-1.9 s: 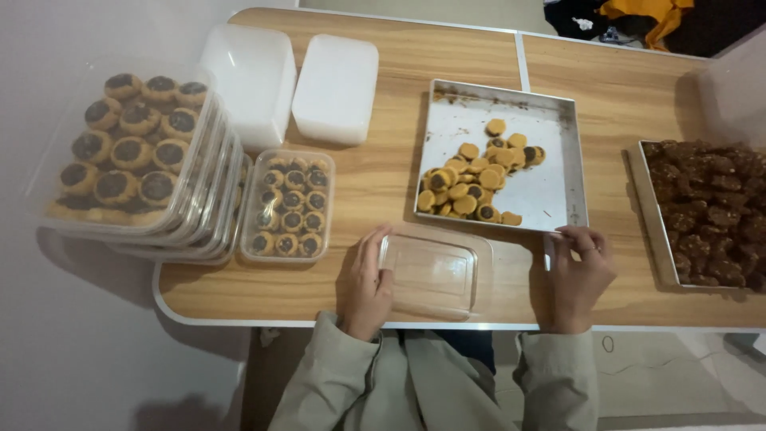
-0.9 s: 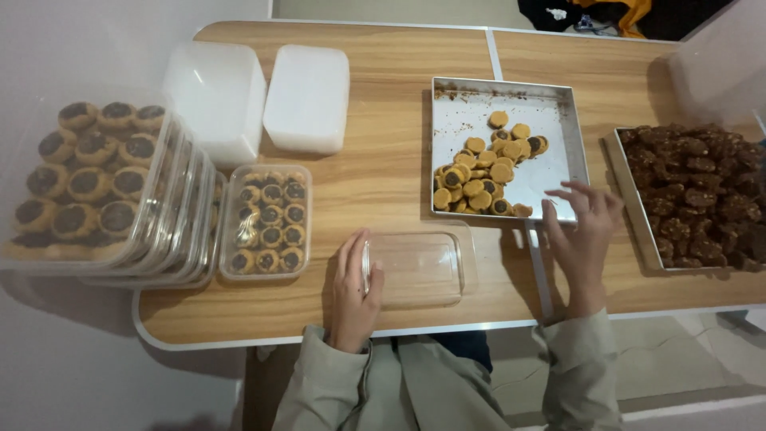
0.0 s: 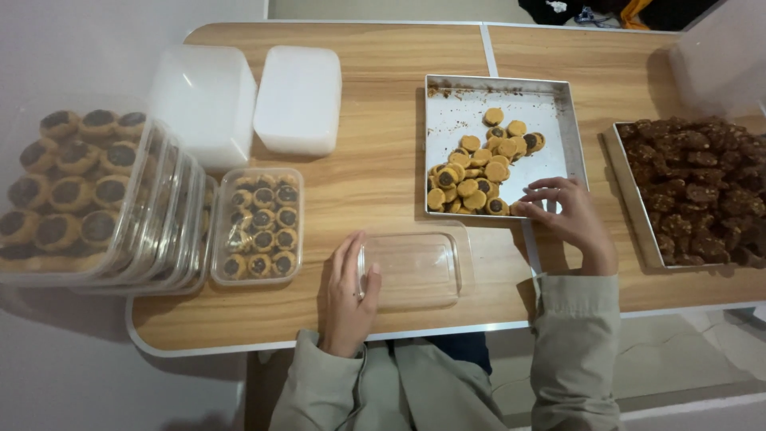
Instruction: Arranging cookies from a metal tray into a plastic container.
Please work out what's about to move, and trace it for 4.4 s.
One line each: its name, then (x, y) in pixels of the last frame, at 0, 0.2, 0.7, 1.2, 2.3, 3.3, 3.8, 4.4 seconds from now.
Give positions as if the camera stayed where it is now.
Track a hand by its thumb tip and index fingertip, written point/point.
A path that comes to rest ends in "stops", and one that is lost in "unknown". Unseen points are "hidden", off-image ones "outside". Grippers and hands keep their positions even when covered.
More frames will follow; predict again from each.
round chocolate-centered cookie: (518, 210) (517, 209) (517, 210) (515, 209) (389, 257) (378, 248) stops
round chocolate-centered cookie: (497, 206) (497, 206) (497, 206) (497, 206) (497, 206) (497, 206) (488, 189) (423, 235)
left hand: (377, 265)/(364, 231) (377, 264)/(365, 232) (375, 263)/(364, 231) (376, 263)/(365, 231) (356, 263)/(352, 231) stops
right hand: (516, 206)/(522, 201) (518, 207)/(524, 208) (518, 204)/(522, 196) (510, 206)/(519, 205) (385, 271)/(382, 249) (487, 172)/(490, 153) (473, 200)/(472, 177) (432, 236)/(429, 231)

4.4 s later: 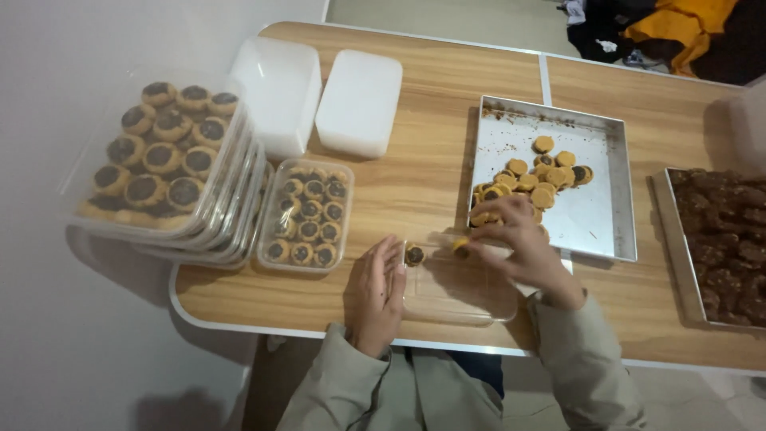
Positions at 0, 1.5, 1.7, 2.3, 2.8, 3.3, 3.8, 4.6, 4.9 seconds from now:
round chocolate-centered cookie: (461, 248) (414, 276) stops
round chocolate-centered cookie: (521, 223) (521, 223) (521, 223) (521, 223) (521, 223) (527, 228) (526, 228) (530, 214) (516, 200)
left hand: (402, 268)/(393, 237) (401, 264)/(392, 236) (401, 264)/(391, 235) (400, 269)/(392, 238) (400, 264)/(389, 235) (401, 262)/(393, 235) (403, 262)/(395, 233) (403, 263)/(397, 238) (432, 239)/(421, 203)
right hand: (472, 250)/(469, 245) (431, 293)/(435, 274) (431, 294)/(435, 277) (472, 250)/(468, 239) (529, 234)/(532, 210) (528, 238)/(529, 221) (528, 237)/(528, 221) (527, 220)/(531, 205) (509, 207)/(518, 194)

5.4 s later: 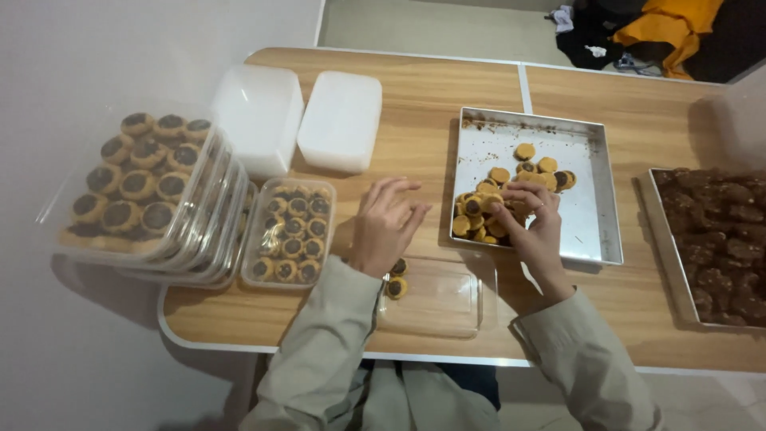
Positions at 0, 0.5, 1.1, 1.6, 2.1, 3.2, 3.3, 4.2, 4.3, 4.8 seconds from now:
left hand: (428, 204)/(422, 209) (378, 188)/(388, 184) (377, 194)/(386, 190) (379, 196)/(387, 192) stops
right hand: (490, 208)/(500, 195) (501, 199)/(510, 192) (498, 208)/(502, 202) (512, 213)/(512, 213) (512, 217)/(511, 210) (493, 228)/(504, 206) (494, 227)/(507, 206) (507, 217)/(516, 197) (507, 218)/(514, 200) (498, 220)/(514, 201)

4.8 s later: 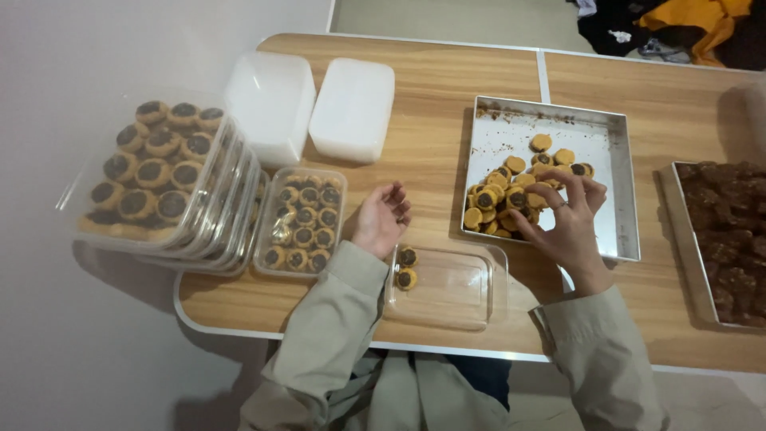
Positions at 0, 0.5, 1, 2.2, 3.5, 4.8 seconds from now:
round chocolate-centered cookie: (517, 199) (519, 199) (471, 240) (408, 313) stops
right hand: (511, 210)/(529, 191) (516, 210)/(529, 190) (471, 255)/(473, 223) (410, 328)/(394, 309) (407, 317)/(391, 306) (404, 296)/(404, 281)

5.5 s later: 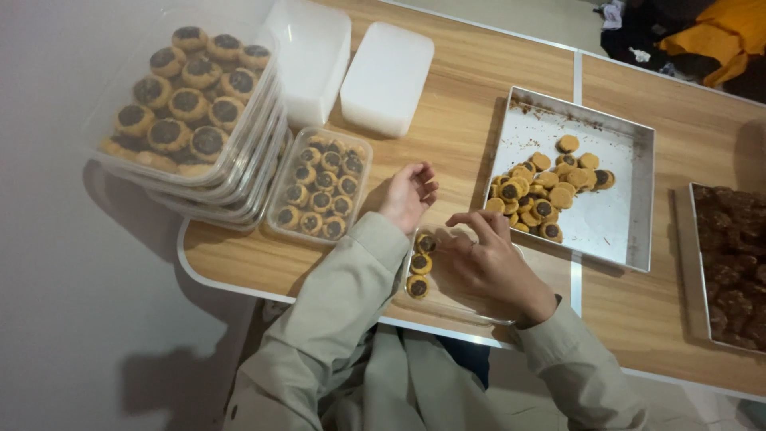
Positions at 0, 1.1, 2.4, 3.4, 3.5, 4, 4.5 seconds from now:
round chocolate-centered cookie: (511, 190) (513, 191) (459, 256) (451, 248) stops
right hand: (452, 260)/(454, 251) (514, 209)/(518, 184) (463, 270)/(468, 245) (458, 269)/(466, 250) (457, 267)/(466, 250) (523, 202)/(533, 192) (528, 202)/(536, 192)

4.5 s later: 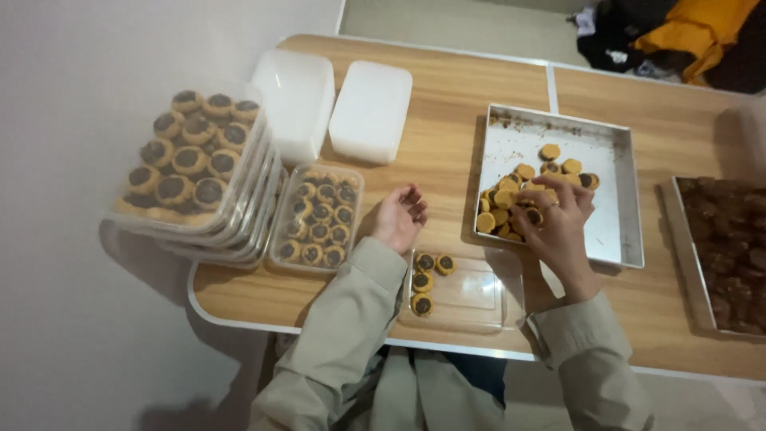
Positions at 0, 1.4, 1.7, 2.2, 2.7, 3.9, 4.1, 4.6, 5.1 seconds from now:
round chocolate-centered cookie: (533, 217) (528, 212) (533, 212) (538, 214) (535, 216) (546, 215) (545, 214) (562, 180) (575, 176)
right hand: (515, 208)/(520, 198) (511, 206)/(516, 197) (517, 201)/(522, 202) (517, 207)/(519, 206) (506, 225)/(516, 205) (519, 213)/(535, 189) (519, 210)/(536, 190) (581, 183)/(556, 176) (595, 179)/(562, 175)

